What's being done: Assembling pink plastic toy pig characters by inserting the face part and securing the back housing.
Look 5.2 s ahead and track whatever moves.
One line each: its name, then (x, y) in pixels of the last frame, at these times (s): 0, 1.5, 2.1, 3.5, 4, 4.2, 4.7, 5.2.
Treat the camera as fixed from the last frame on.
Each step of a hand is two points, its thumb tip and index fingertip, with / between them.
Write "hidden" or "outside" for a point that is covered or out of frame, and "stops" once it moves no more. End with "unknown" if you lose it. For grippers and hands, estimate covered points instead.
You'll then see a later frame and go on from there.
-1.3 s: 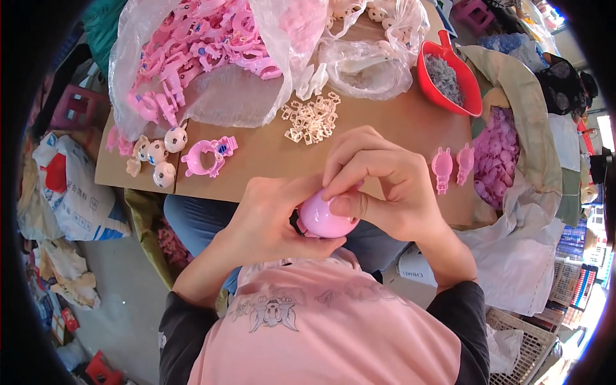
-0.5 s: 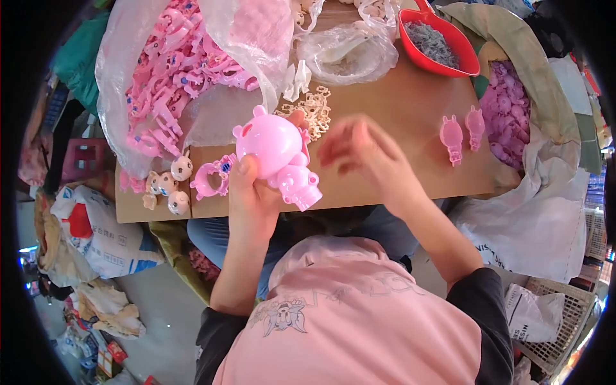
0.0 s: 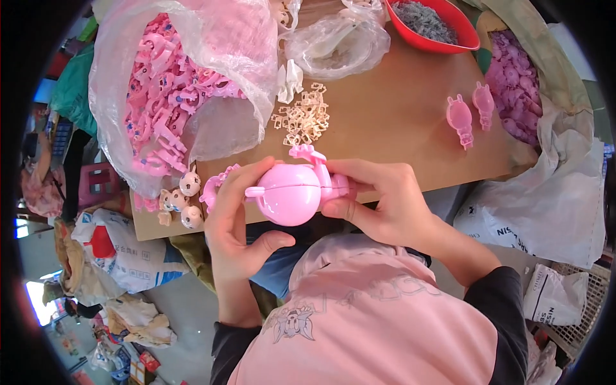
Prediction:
assembled pink pig toy: (298, 191) (296, 191) (309, 185) (295, 204) (220, 265) (219, 267) hidden hidden
left hand: (299, 232)/(265, 161) (303, 232)/(266, 168) (284, 199)/(272, 146) (273, 217)/(250, 169) (205, 274)/(199, 253) (211, 277)/(212, 272) (208, 258)/(201, 258) (192, 245)/(181, 246)
right hand: (328, 207)/(324, 165) (314, 239)/(299, 154) (345, 184)/(324, 162) (320, 215)/(311, 197) (272, 259)/(253, 226) (283, 236)/(266, 218) (280, 215)/(268, 203) (239, 230)/(228, 220)

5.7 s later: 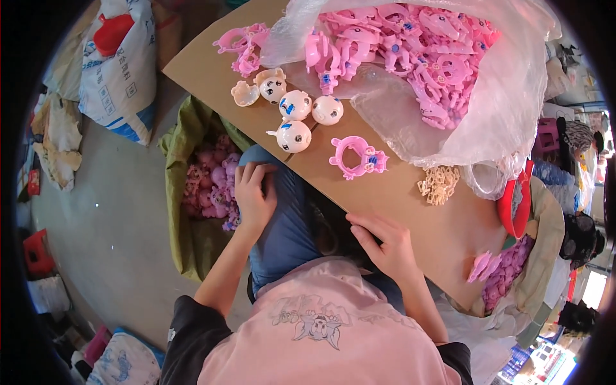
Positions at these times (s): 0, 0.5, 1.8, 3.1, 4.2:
pink front shell with face opening: hidden hidden hidden (298, 38) (454, 222)
left hand: (267, 177)/(272, 170) (264, 177)/(269, 170) (266, 178)/(269, 171) (316, 48)/(294, 48) (439, 220)/(437, 222)
right hand: (358, 228)/(353, 216) (365, 206)/(362, 199) (365, 208)/(362, 200) (360, 208)/(359, 203) (438, 257)/(472, 222)

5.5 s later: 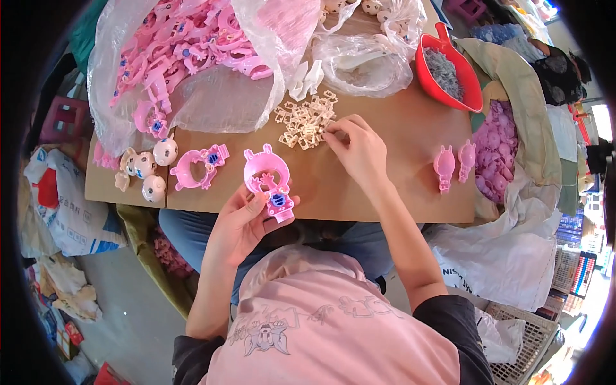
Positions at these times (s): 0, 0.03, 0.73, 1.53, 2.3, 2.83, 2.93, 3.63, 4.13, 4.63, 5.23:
pink front shell with face opening: (270, 185) (272, 185) (285, 190) (298, 199) (285, 181) (287, 175) (282, 176) (287, 182) (265, 179) (277, 175) (274, 181)
small cream plastic clip: (325, 132) (326, 133) (332, 156) (304, 216) (292, 207) (283, 199) (280, 199) hidden hidden hidden hidden
cream face ball with stem: hidden hidden hidden hidden hidden hidden hidden hidden (373, 38) (391, 30) (379, 45)
left hand: (261, 192)/(275, 177) (261, 191)/(276, 177) (274, 198)/(285, 176) (276, 206)/(296, 180) (260, 197)/(285, 163) (252, 178)/(287, 159) (253, 182)/(284, 158) (267, 208)/(284, 159) (249, 201)/(264, 158) (261, 196)/(274, 154) (259, 203)/(271, 159)
right hand: (329, 135)/(332, 132) (330, 134)/(333, 133) (342, 161)/(331, 151) (316, 219)/(316, 215) (327, 226)/(309, 207) (469, 177)/(471, 169) (454, 176)/(457, 169) (385, 19)/(381, 12) (394, 52)/(377, 39) (390, 54)/(413, 3) (377, 65)/(387, 33)

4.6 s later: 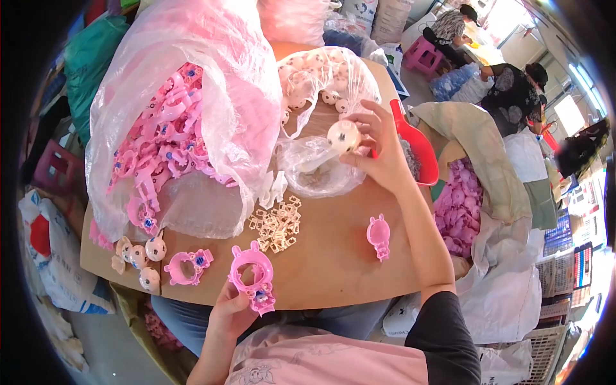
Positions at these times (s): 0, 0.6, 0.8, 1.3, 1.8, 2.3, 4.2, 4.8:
pink front shell with face opening: (254, 279) (252, 285) (254, 288) (252, 286) (251, 284) (248, 285) (280, 294) (281, 294)
cream face ball with stem: (344, 136) (334, 150) (325, 158) (318, 164) (320, 164) (326, 162) (311, 263) (314, 268)
left hand: (243, 299)/(251, 259) (242, 304)/(249, 264) (243, 306)/(253, 268) (242, 304)/(250, 267) (241, 302)/(249, 265) (239, 303)/(246, 265) (267, 315)/(279, 268) (270, 314)/(277, 264)
right hand: (343, 160)/(363, 102) (333, 172)/(341, 137) (326, 175)/(330, 146) (320, 179)/(320, 153) (323, 178)/(320, 154) (326, 183)/(335, 150) (303, 278)/(329, 250) (309, 280)/(330, 255)

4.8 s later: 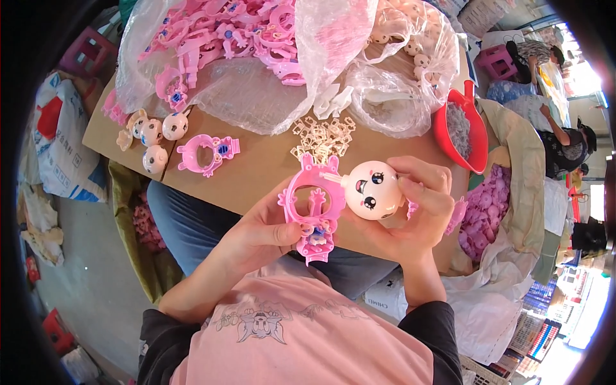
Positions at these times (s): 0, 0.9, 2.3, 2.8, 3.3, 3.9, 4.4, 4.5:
pink front shell with face opening: (315, 210) (305, 197) (305, 190) (313, 206) (316, 211) (306, 197) (301, 188) (302, 190)
small cream plastic clip: (317, 239) (306, 223) (313, 214) (317, 232) (320, 238) (308, 225) (302, 215) (303, 217)
cream face ball with stem: (373, 190) (377, 223) (352, 239) (395, 179) (383, 173) (406, 182) (371, 217) (369, 213)
left hand: (298, 229)/(318, 176) (281, 198)/(306, 172) (293, 196)/(303, 167) (302, 227)/(312, 175) (310, 238)/(316, 178) (288, 213)/(307, 172) (273, 193)/(301, 168) (274, 195)/(302, 169)
right hand: (351, 204)/(403, 179) (354, 242)/(403, 208) (353, 236)/(365, 244) (365, 203)/(426, 163) (356, 196)/(410, 152) (367, 207)/(438, 161) (349, 243)/(393, 191) (351, 243)/(385, 185)

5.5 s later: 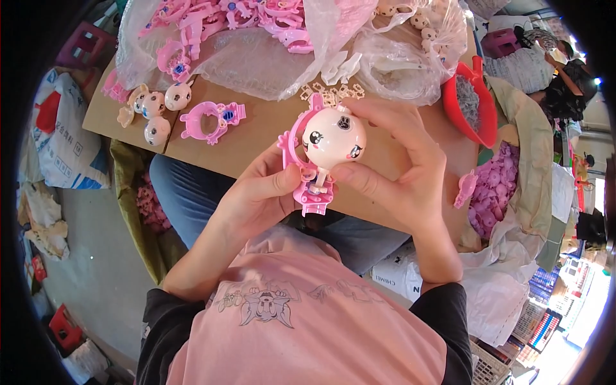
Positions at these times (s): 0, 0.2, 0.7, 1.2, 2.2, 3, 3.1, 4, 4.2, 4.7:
pink front shell with face opening: (308, 164) (308, 164) (310, 164) (312, 172) (314, 155) (318, 173) (320, 172) (305, 170) stops
small cream plastic clip: (318, 190) (318, 191) (320, 194) (317, 202) (324, 175) (342, 188) (345, 188) (335, 190) (342, 186) hidden
cream face ball with stem: (334, 139) (332, 140) (328, 146) (324, 157) (314, 139) (317, 153) (318, 155) (297, 156) (305, 153) (310, 155)
pink back housing: (436, 160) (436, 160) (436, 160) (436, 160) (436, 160) (379, 129) (365, 121) (392, 150) (404, 150) (404, 150)
left hand: (289, 165)/(316, 136) (290, 166)/(316, 135) (293, 168)/(318, 136) (297, 190)/(319, 132) (286, 142)/(316, 128) (286, 172)/(320, 140) (288, 176)/(320, 141) (272, 198)/(311, 110) (279, 194)/(314, 116) (284, 194)/(318, 112)
right hand: (335, 171)/(352, 108) (334, 172)/(349, 110) (333, 176)/(342, 113) (334, 188)/(347, 139) (435, 170)/(432, 169) (397, 129)/(392, 119) (390, 126)/(385, 112) (408, 160)/(408, 152) (363, 220)/(390, 163) (340, 215)/(341, 191)

